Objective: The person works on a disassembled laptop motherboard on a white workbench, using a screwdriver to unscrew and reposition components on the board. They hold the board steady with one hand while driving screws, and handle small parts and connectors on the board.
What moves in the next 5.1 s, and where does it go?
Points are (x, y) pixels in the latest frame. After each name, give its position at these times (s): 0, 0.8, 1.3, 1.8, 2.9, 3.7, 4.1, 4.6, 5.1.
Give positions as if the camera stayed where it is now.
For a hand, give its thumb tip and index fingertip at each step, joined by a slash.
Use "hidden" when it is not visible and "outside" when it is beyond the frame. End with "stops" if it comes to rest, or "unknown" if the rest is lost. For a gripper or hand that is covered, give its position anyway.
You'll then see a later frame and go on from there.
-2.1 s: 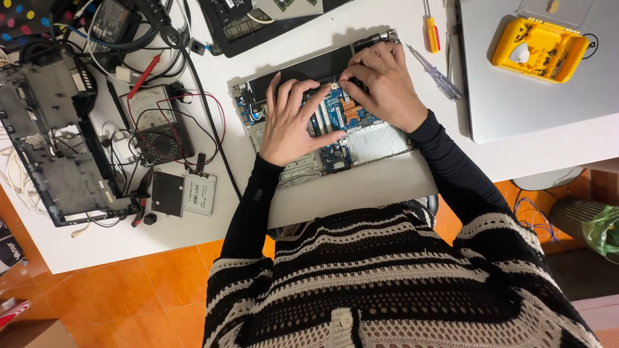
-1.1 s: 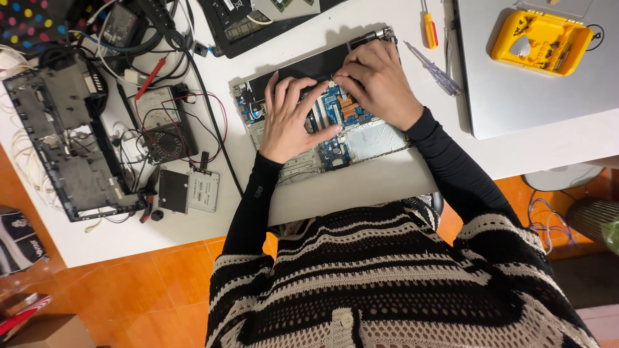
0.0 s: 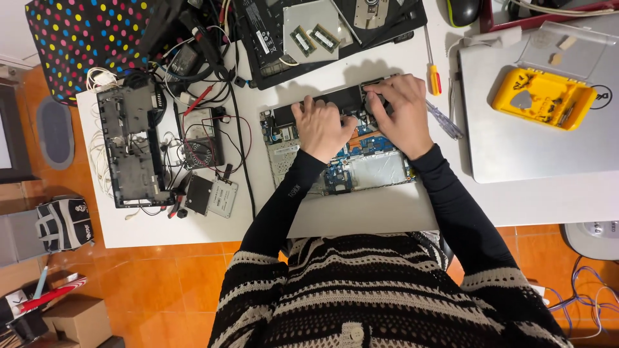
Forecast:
left hand: (349, 118)/(330, 125) (343, 122)/(332, 115) (335, 120)/(338, 117) (335, 118)/(336, 119) (359, 126)/(357, 118) (351, 123)/(351, 115) (354, 122)/(354, 107) (360, 114)/(355, 111) (359, 114)/(355, 112)
right hand: (371, 96)/(369, 89) (369, 98)/(367, 90) (366, 98)/(363, 92) (367, 99)/(365, 93) (395, 87)/(391, 83) (391, 96)/(387, 91) (386, 102)/(385, 94) (375, 118)/(383, 92) (374, 118)/(375, 102)

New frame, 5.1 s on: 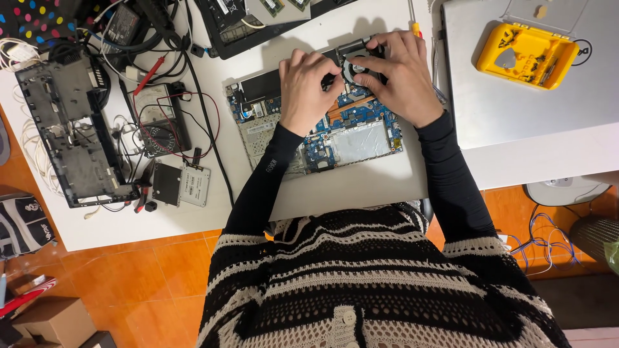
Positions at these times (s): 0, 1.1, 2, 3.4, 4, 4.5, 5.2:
clear-handled tester screwdriver: (439, 95) (439, 95) (439, 95) (439, 95) (439, 95) (418, 85) (306, 105)
left hand: (338, 78)/(334, 77) (340, 96)/(336, 90) (340, 88)/(333, 83) (343, 94)/(334, 90) (335, 97)/(328, 92) (332, 115)/(331, 108) (298, 122)/(300, 104)
right hand: (354, 82)/(355, 63) (355, 84)/(355, 66) (355, 85)/(354, 65) (355, 85)/(355, 68) (434, 57)/(434, 42) (426, 98)/(436, 90) (365, 104)/(364, 92)

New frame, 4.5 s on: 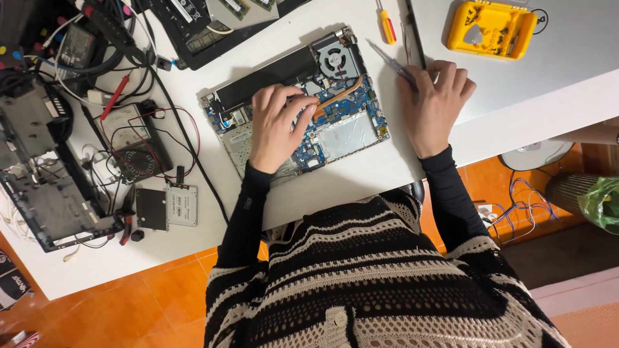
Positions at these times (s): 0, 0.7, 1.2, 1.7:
clear-handled tester screwdriver: (396, 66) (288, 100) (296, 102) (293, 104)
left hand: (314, 107)/(312, 101) (281, 119)/(280, 100) (284, 114)/(283, 105) (286, 115)/(283, 106)
right hand: (405, 79)/(413, 69) (347, 91)/(344, 79) (365, 54)/(360, 42) (365, 53)/(359, 43)

